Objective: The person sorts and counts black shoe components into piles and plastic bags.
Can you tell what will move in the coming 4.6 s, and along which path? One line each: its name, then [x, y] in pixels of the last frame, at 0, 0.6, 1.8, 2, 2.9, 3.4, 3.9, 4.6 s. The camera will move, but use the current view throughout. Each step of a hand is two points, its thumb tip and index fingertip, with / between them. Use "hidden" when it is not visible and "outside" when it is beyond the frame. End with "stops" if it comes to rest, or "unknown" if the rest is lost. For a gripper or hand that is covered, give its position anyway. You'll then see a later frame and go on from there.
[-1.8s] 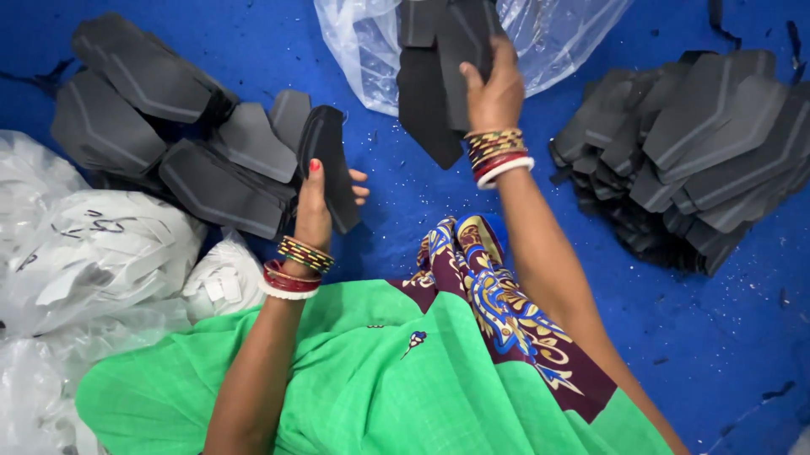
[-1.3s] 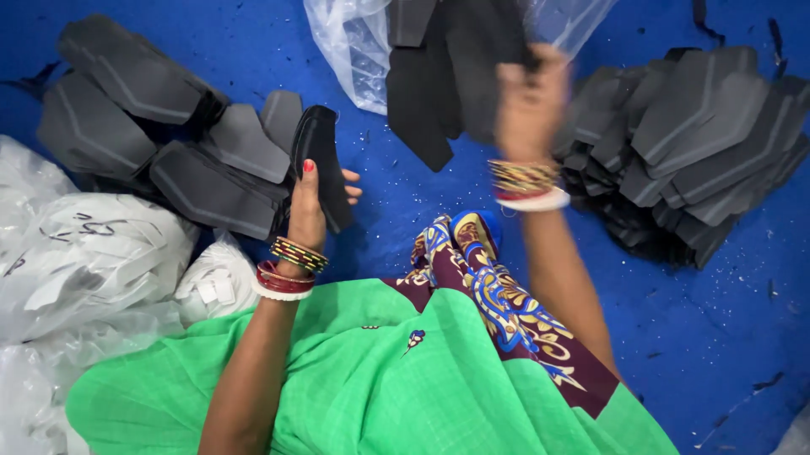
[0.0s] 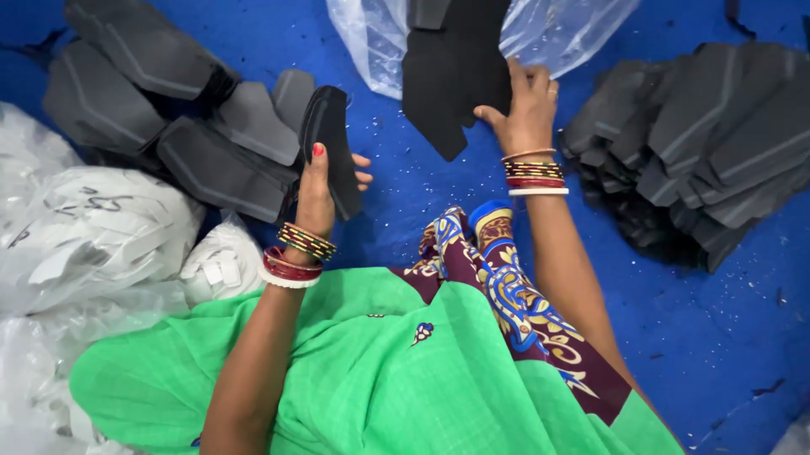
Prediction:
stack of black shoe pieces: [332, 149] [329, 149] [326, 148] [320, 151] [326, 135] [320, 136] [321, 135] [325, 129]
black shoe piece: [437, 101] [437, 79] hidden hidden hidden hidden hidden hidden
black shoe piece: hidden hidden [431, 78] [428, 70] [423, 122] [444, 119] [433, 82] hidden
left hand: [315, 145]/[359, 158] [312, 144]/[356, 158] [308, 142]/[351, 156] [302, 144]/[347, 157] [304, 129]/[354, 145] [300, 131]/[345, 141] [302, 132]/[344, 142] [303, 124]/[352, 141]
right hand: [479, 116]/[513, 61] [412, 127]/[438, 82] [525, 50]/[557, 23] [439, 61]/[464, 12] [457, 159]/[439, 116] [464, 159]/[467, 108] [424, 131]/[450, 82] [718, 110]/[766, 96]

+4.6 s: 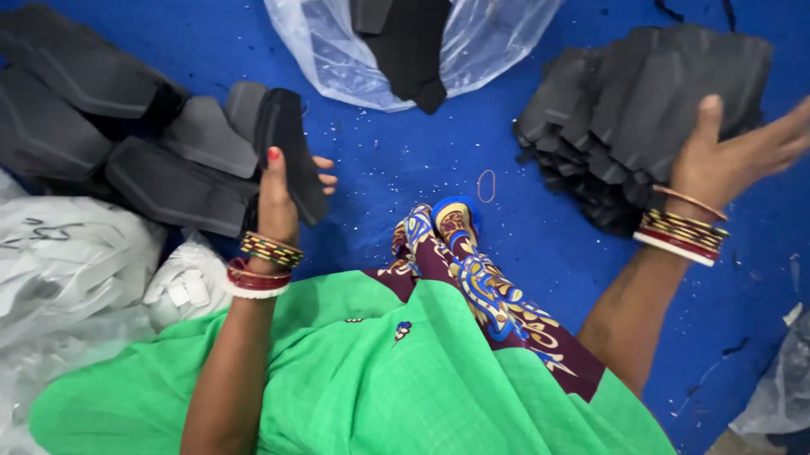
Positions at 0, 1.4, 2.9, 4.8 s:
stack of black shoe pieces: [291, 152] [290, 159] [288, 158] [299, 196]
few black shoe pieces: [411, 53] [419, 64] [458, 96] hidden
left hand: [268, 149]/[321, 160] [267, 157]/[318, 163] [265, 156]/[317, 163] [280, 196]/[328, 195]
right hand: [671, 106]/[714, 89] [441, 113]/[448, 81] [481, 123]/[491, 119] outside

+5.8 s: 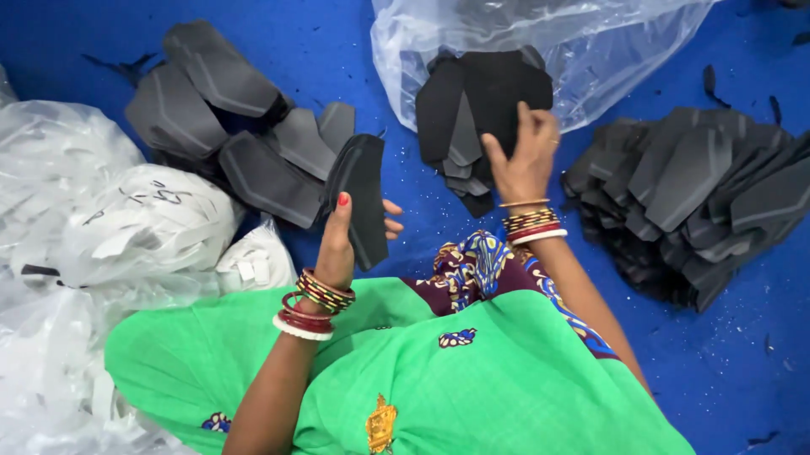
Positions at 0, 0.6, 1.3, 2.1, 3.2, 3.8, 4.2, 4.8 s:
stack of black shoe pieces: [362, 198] [364, 185] [368, 189] [362, 181] [361, 181] [366, 176] [357, 184] [355, 186]
black shoe piece: [506, 104] [578, 142] [756, 154] hidden hidden hidden hidden hidden
black shoe piece: [438, 111] [438, 111] [458, 88] [759, 153] [733, 159] hidden hidden hidden
black shoe piece: hidden hidden hidden hidden [480, 106] [809, 160] [755, 226] hidden
black shoe piece: hidden hidden hidden [491, 130] [491, 130] [491, 130] [474, 131] [737, 176]
left hand: [340, 191]/[391, 206] [338, 176]/[390, 185] [350, 181]/[396, 193] [336, 173]/[385, 180] [339, 173]/[388, 184] [338, 170]/[388, 179] [333, 176]/[382, 182] [331, 178]/[379, 182]
right hand: [485, 140]/[523, 104] [597, 148]/[591, 151] [412, 125]/[451, 58] [665, 157]/[692, 135] [492, 148]/[494, 97] [777, 201]/outside [454, 140]/[490, 97] [778, 172]/[769, 166]

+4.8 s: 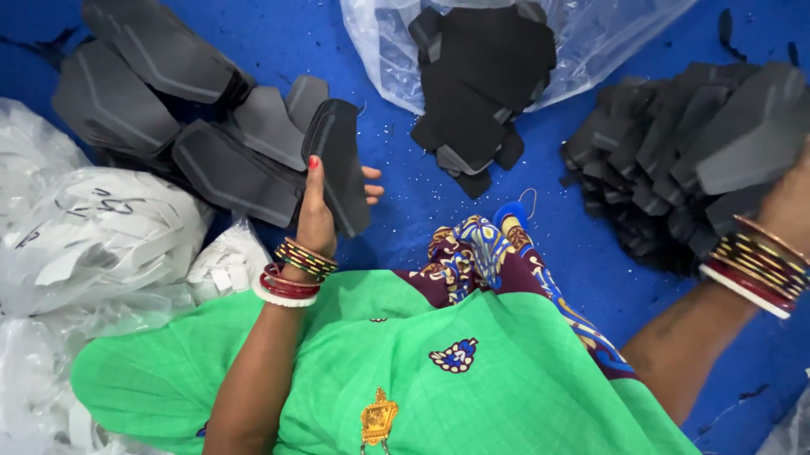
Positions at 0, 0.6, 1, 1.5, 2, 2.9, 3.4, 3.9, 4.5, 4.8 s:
black shoe piece: [500, 53] [519, 61] [510, 43] [510, 43] [510, 43] [510, 43] hidden hidden hidden hidden
black shoe piece: hidden [457, 117] [454, 99] [454, 98] [452, 115] [444, 134] [495, 160] [535, 159] [776, 124] [776, 124]
right hand: [798, 132]/[788, 125] [510, 102]/[551, 50] [454, 145]/[475, 109] [465, 132]/[487, 95] [453, 148]/[468, 118] [456, 121]/[438, 94] [508, 181]/[495, 166] [529, 165]/[546, 154] [691, 134]/[734, 111] [463, 134]/[512, 90]

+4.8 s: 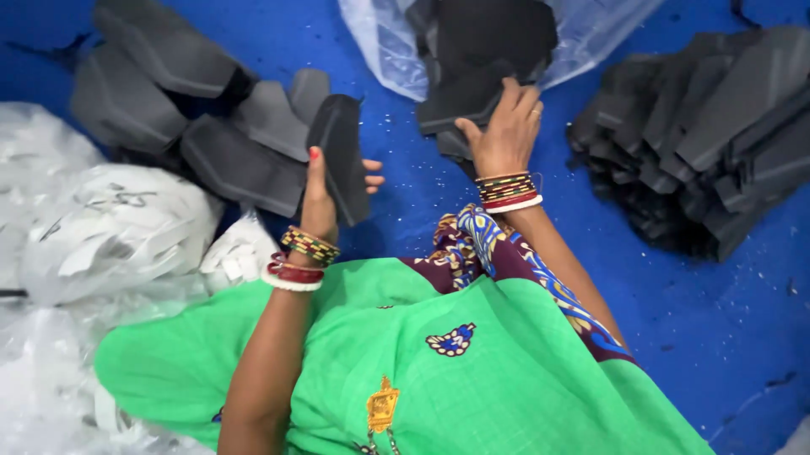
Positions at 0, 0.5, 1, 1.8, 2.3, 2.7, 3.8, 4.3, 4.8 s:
stack of black shoe pieces: [339, 157] [341, 153] [337, 162] [336, 162] [334, 170] [315, 116] [324, 162] [315, 152] [335, 163]
black shoe piece: [466, 101] [555, 97] [720, 131] stops
black shoe piece: hidden hidden [489, 35] [482, 39] [484, 40] [381, 176] [377, 218] [375, 218] [412, 196]
left hand: [308, 149]/[363, 152] [304, 143]/[364, 143] [310, 151]/[362, 160] [304, 153]/[356, 160] [303, 159]/[355, 168] [291, 142]/[358, 130] [337, 185]/[374, 175] [317, 170]/[361, 164] [313, 152]/[372, 165]
right hand: [459, 124]/[504, 76] [602, 90]/[624, 74] [504, 76]/[524, 25] [501, 60]/[503, 17] [518, 51]/[521, 13] [413, 205]/[388, 171] [389, 220]/[374, 199] [390, 224]/[368, 201] [438, 216]/[415, 185]

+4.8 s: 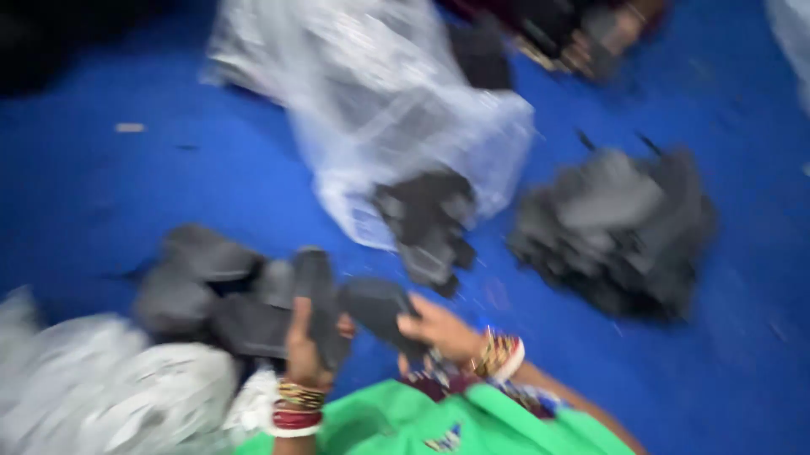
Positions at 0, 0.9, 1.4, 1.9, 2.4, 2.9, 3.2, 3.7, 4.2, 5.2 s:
black shoe piece: [380, 311] [310, 314] [313, 314] [316, 308] stops
black shoe piece: hidden [401, 214] [398, 215] [565, 183] [554, 186] stops
black shoe piece: hidden hidden hidden hidden [405, 220] [605, 172] [605, 193] stops
black shoe piece: hidden [407, 192] [407, 192] [407, 192] [407, 192] [407, 192] [407, 192] [401, 192] [577, 186] [599, 212]
black shoe piece: hidden hidden hidden hidden hidden hidden hidden hidden [399, 248] [489, 252]
left hand: [298, 297]/[347, 295] [286, 311]/[331, 301] [283, 312]/[332, 298] [316, 312]/[345, 303] [301, 309]/[337, 301] [297, 304]/[338, 294] [294, 302]/[337, 293] [286, 308]/[335, 295] stops
right hand: [401, 322]/[383, 301] [428, 236]/[441, 212] [401, 218]/[415, 201] [558, 226]/[550, 206] [402, 236]/[410, 209] [621, 197]/[662, 183] [605, 212]/[627, 198] [421, 206]/[414, 171] [591, 209]/[612, 189] [529, 256]/[507, 239]

